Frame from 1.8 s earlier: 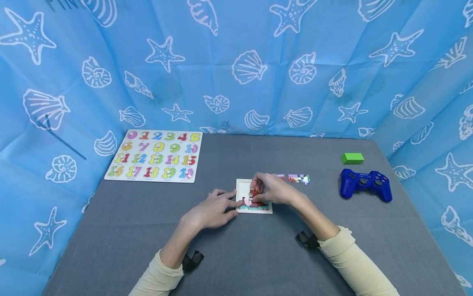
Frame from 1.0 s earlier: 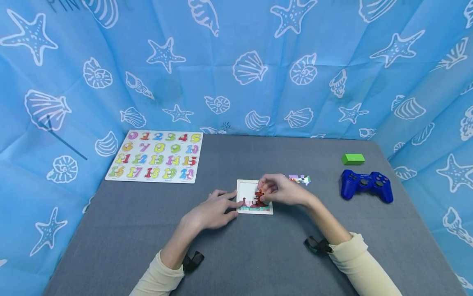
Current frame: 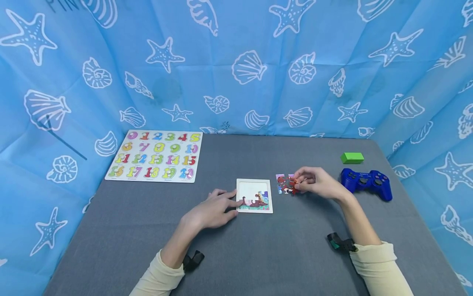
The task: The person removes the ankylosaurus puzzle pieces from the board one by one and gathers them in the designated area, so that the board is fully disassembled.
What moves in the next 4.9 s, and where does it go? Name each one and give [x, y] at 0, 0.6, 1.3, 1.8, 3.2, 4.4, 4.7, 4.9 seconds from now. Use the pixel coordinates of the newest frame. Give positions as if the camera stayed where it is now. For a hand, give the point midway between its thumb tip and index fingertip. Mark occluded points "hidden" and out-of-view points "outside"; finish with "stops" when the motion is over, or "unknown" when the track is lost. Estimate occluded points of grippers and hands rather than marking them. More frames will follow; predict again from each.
purple and yellow ankylosaurus tail puzzle piece: [263, 196] [263, 196] [263, 196] [263, 196] [263, 194] [266, 193] [273, 191] [281, 191]
right hand: [299, 184] [301, 186] [294, 186] [282, 190] [265, 197] [269, 197] [277, 194] [285, 194]

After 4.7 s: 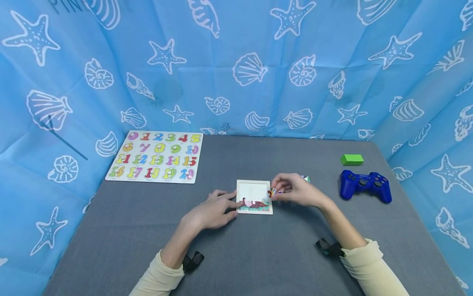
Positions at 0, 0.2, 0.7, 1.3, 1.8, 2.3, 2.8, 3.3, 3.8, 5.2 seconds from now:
purple and yellow ankylosaurus tail puzzle piece: [273, 192] [281, 192] [299, 189] [309, 188] [309, 188] stops
teal and red front-foot corner puzzle piece: [244, 208] [244, 208] [244, 208] [244, 208] [244, 208] [244, 208] [244, 208] [244, 208] [244, 206] [257, 200]
left hand: [245, 208] [245, 209] [245, 209] [245, 209] [245, 209] [247, 209] [259, 218] [267, 234] stops
right hand: [277, 195] [285, 195] [301, 191] [310, 190] [310, 192] [307, 191] [287, 192] [259, 197] [252, 201] [265, 194]

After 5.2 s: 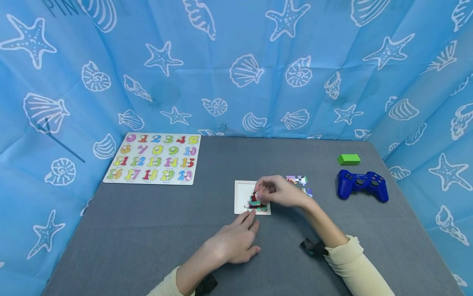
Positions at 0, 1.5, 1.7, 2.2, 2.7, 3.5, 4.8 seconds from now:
teal and red front-foot corner puzzle piece: [255, 201] [284, 203] stops
right hand: [263, 195] [290, 197] [289, 197] [279, 198] [270, 199] [256, 199] [259, 198]

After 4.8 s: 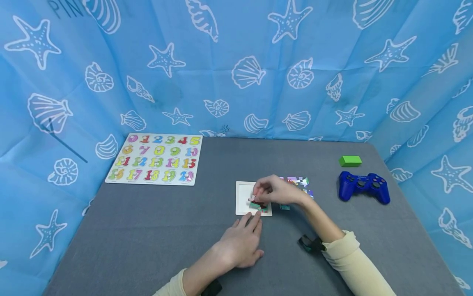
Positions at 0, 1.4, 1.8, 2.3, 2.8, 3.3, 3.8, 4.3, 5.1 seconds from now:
teal and red belly edge puzzle piece: [255, 204] [297, 205] [297, 205] [297, 206] hidden hidden hidden hidden [296, 208]
teal and red hind-leg corner puzzle piece: [264, 208] [264, 208] [264, 208] [264, 208] [264, 208] [264, 208] [261, 206] [260, 207] [302, 200]
left hand: [268, 238] [264, 226] [247, 211] [243, 210] unknown
right hand: [260, 199] [301, 202] [300, 203] [298, 202] [283, 204] [270, 206] [267, 207] [266, 205] [305, 200]

